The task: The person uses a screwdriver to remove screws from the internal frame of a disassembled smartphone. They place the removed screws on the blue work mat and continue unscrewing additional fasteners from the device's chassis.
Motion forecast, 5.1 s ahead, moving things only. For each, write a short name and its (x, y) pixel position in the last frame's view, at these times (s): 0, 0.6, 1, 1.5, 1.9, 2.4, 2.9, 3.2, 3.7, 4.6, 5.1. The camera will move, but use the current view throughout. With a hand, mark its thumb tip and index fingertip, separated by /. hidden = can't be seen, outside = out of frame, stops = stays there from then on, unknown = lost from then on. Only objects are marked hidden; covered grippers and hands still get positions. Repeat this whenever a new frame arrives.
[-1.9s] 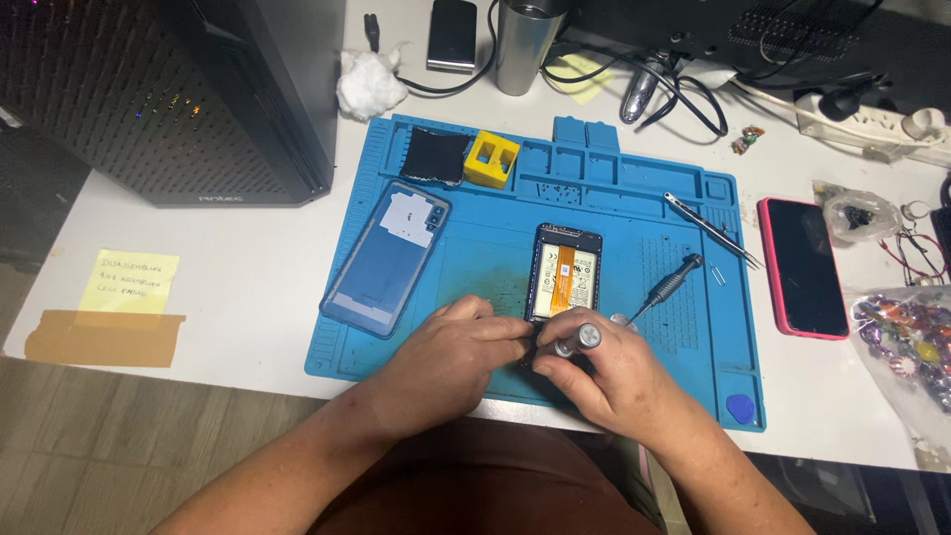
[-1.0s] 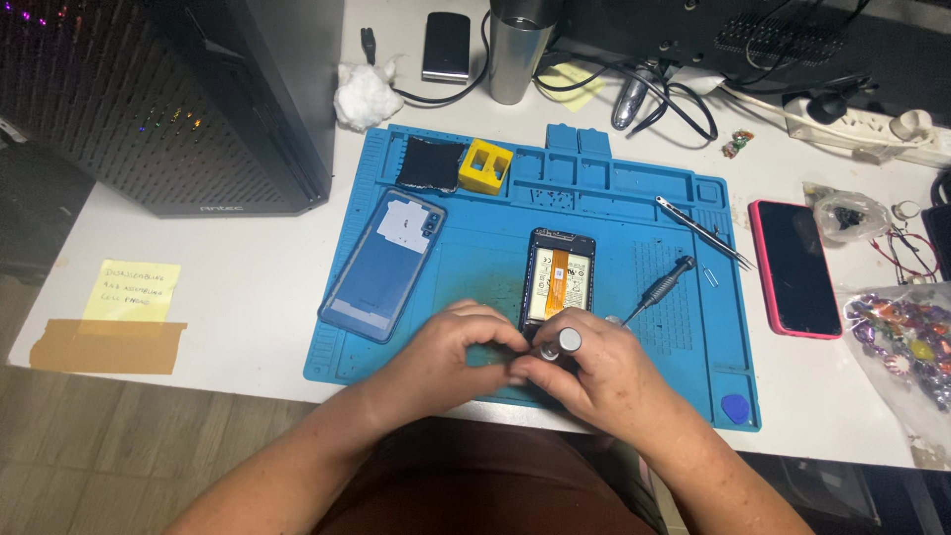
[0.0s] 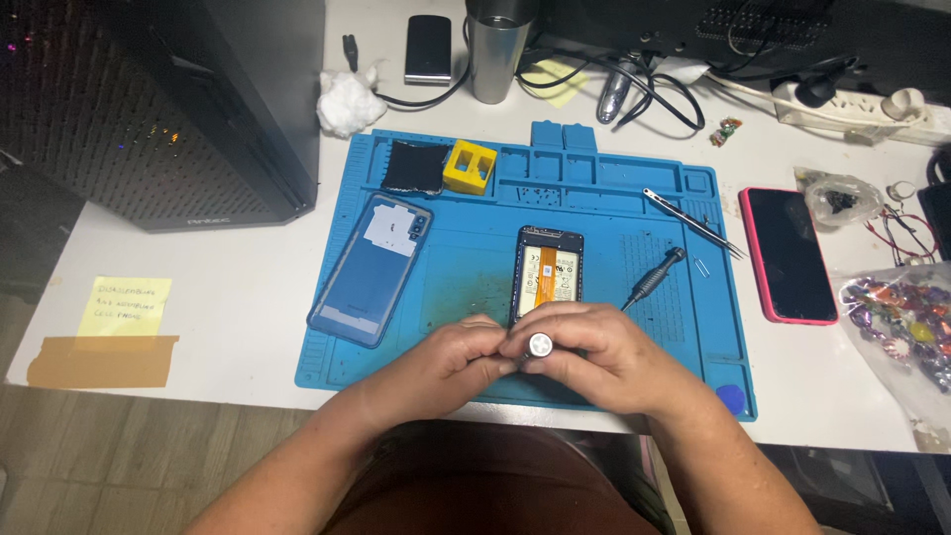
silver precision screwdriver: (538, 346) (534, 344) (536, 337) (530, 335) (533, 336) (530, 339) (564, 352) (640, 325) (677, 183) (640, 192) (647, 194)
left hand: (513, 361)/(527, 361) (519, 356)/(529, 353) (530, 368)/(529, 356) (530, 371)/(525, 352) (524, 360)/(531, 357) (525, 363)/(527, 362) (531, 387)/(536, 364) (510, 393)/(517, 363) (508, 394)/(506, 381) stops
right hand: (529, 358)/(504, 352) (527, 347)/(509, 348) (506, 368)/(524, 346) (512, 358)/(536, 349) (513, 360)/(516, 353) (516, 365)/(505, 339) (528, 378)/(552, 360) (627, 320)/(635, 313) (647, 179)/(650, 175) (610, 192)/(614, 190) (621, 192)/(623, 190)

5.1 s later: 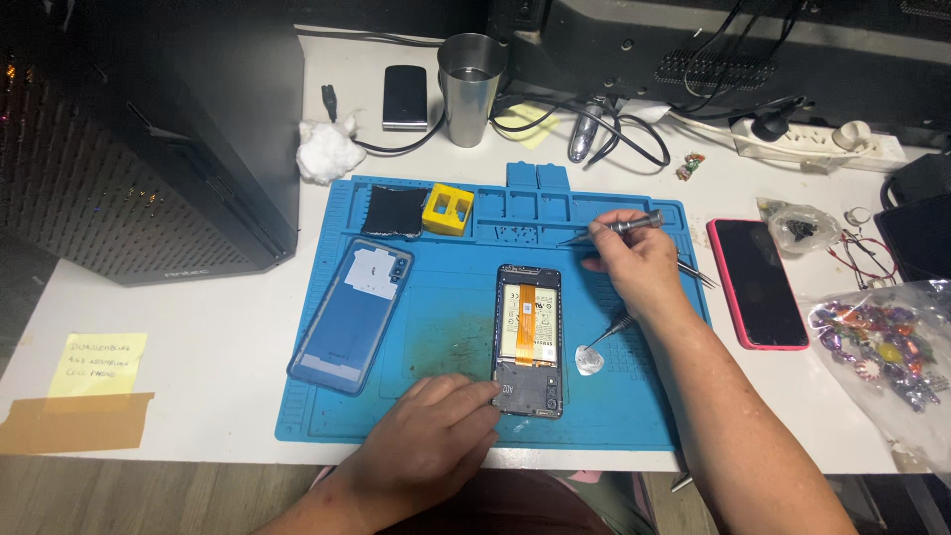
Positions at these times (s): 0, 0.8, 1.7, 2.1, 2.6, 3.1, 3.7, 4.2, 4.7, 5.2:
silver precision screwdriver: (618, 227) (642, 336) (610, 431) (608, 435) (606, 435) (607, 431) (600, 458) (594, 463) stops
left hand: (491, 432)/(489, 418) (503, 336)/(508, 331) (497, 386)/(520, 399) (499, 390)/(521, 401) (497, 395)/(525, 404) (496, 399)/(530, 412) (513, 408)/(518, 412) (513, 411)/(515, 413) (516, 410)/(514, 416) (504, 405)/(511, 421)
right hand: (594, 226)/(596, 224) (623, 334)/(619, 320) (584, 439)/(590, 419) (580, 440)/(586, 422) (579, 441)/(584, 423) (576, 437)/(580, 421) (573, 453)/(569, 443) (570, 453)/(566, 451) stops

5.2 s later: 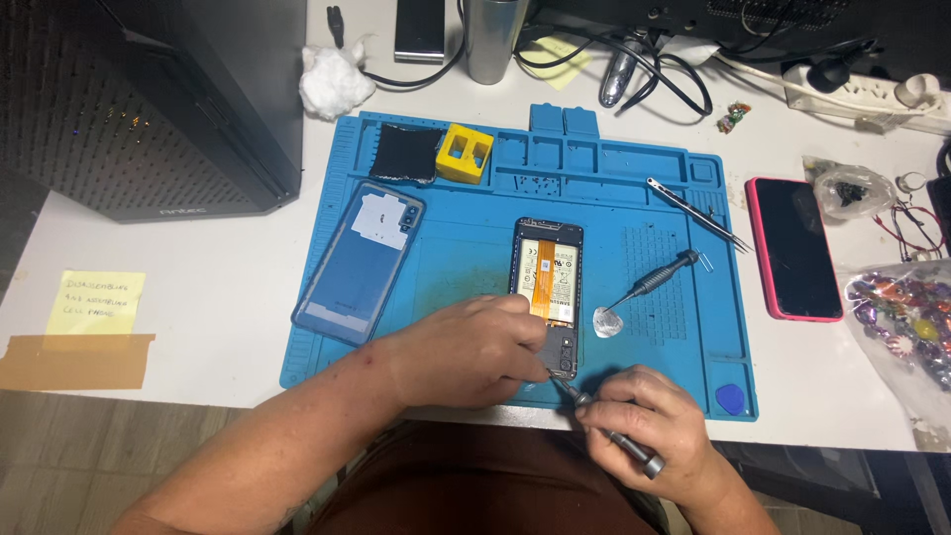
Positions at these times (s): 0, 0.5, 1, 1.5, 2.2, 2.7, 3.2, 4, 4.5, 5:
silver precision screwdriver: (612, 431) (620, 427) (614, 430) (609, 435) (610, 439) (620, 425) (624, 420) (621, 404) (614, 382) (599, 365)
left hand: (519, 366)/(525, 382) (513, 372)/(528, 382) (519, 370)/(535, 370) (527, 370)/(542, 376) (526, 368)/(539, 376) (523, 368)/(530, 377) (526, 368)/(527, 377) (522, 367)/(519, 374) (523, 368)/(519, 377) (537, 365)/(547, 370)
right hand: (586, 416)/(582, 414) (592, 417)/(588, 412) (586, 419)/(583, 414) (583, 423)/(577, 420) (585, 423)/(579, 423) (588, 416)/(583, 409) (585, 414)/(584, 403) (581, 403)/(582, 388) (577, 387)/(576, 368) (561, 382)/(569, 357)

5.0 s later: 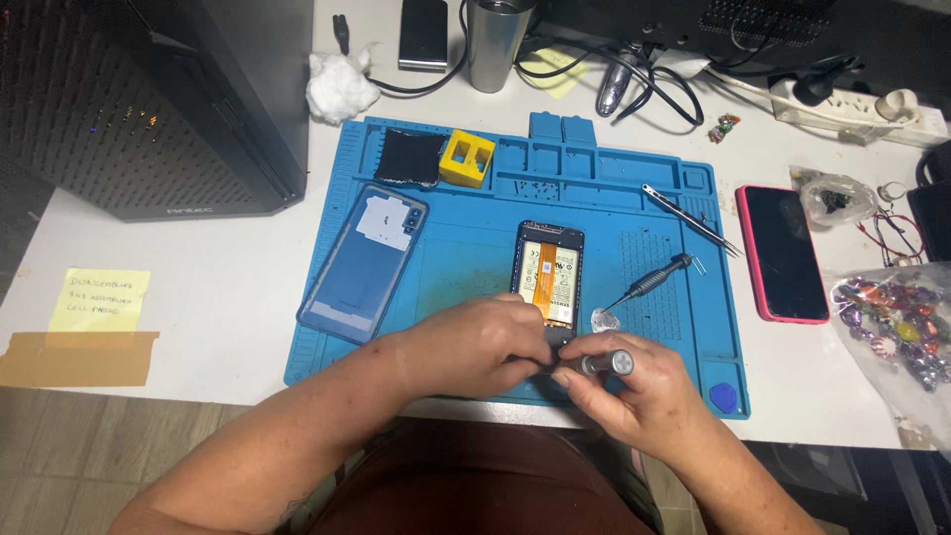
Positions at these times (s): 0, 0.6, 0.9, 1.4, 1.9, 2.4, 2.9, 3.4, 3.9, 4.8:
silver precision screwdriver: (597, 363) (585, 342) (588, 348) (594, 348) (589, 346) (587, 349) (583, 348) (594, 351) (585, 345) (590, 354)
left hand: (537, 364)/(546, 369) (565, 380)/(553, 363) (564, 376)/(558, 370) (570, 373)/(565, 364) (576, 378)/(573, 364) (571, 384)/(563, 375) (569, 382)/(566, 364) (571, 380)/(570, 362) (573, 381)/(566, 370) (555, 369)/(549, 370)
right hand: (560, 379)/(568, 355) (537, 367)/(571, 350) (576, 366)/(561, 337) (561, 368)/(578, 348) (553, 369)/(581, 355) (546, 382)/(579, 362) (542, 387)/(569, 357) (549, 383)/(569, 354) (540, 383)/(550, 349) (547, 385)/(571, 350)

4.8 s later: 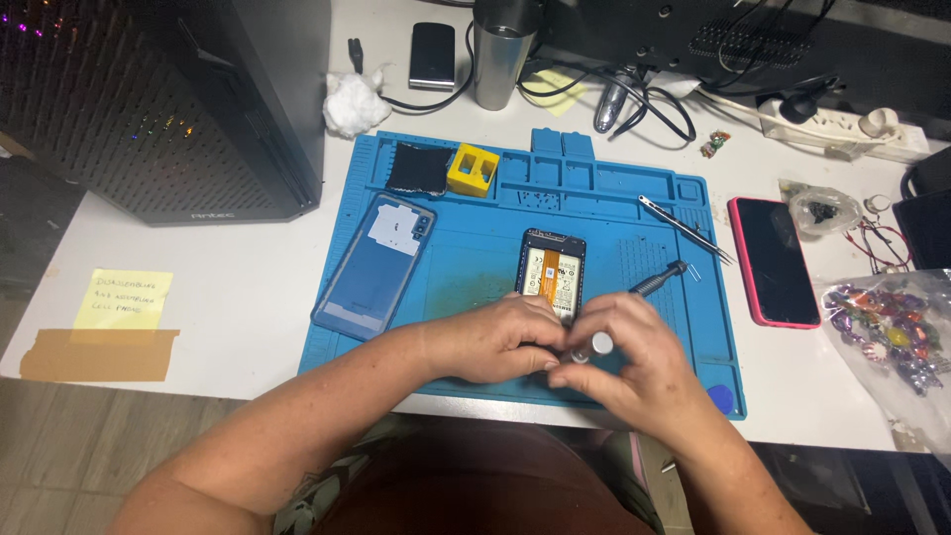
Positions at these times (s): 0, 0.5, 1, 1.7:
silver precision screwdriver: (591, 348) (591, 353) (613, 345) (682, 171)
left hand: (558, 366)/(553, 368) (565, 384)/(554, 365) (552, 391)/(561, 368) (539, 368)/(535, 373)
right hand: (551, 377)/(574, 344) (545, 386)/(554, 356) (588, 361)/(594, 344) (675, 166)/(673, 161)

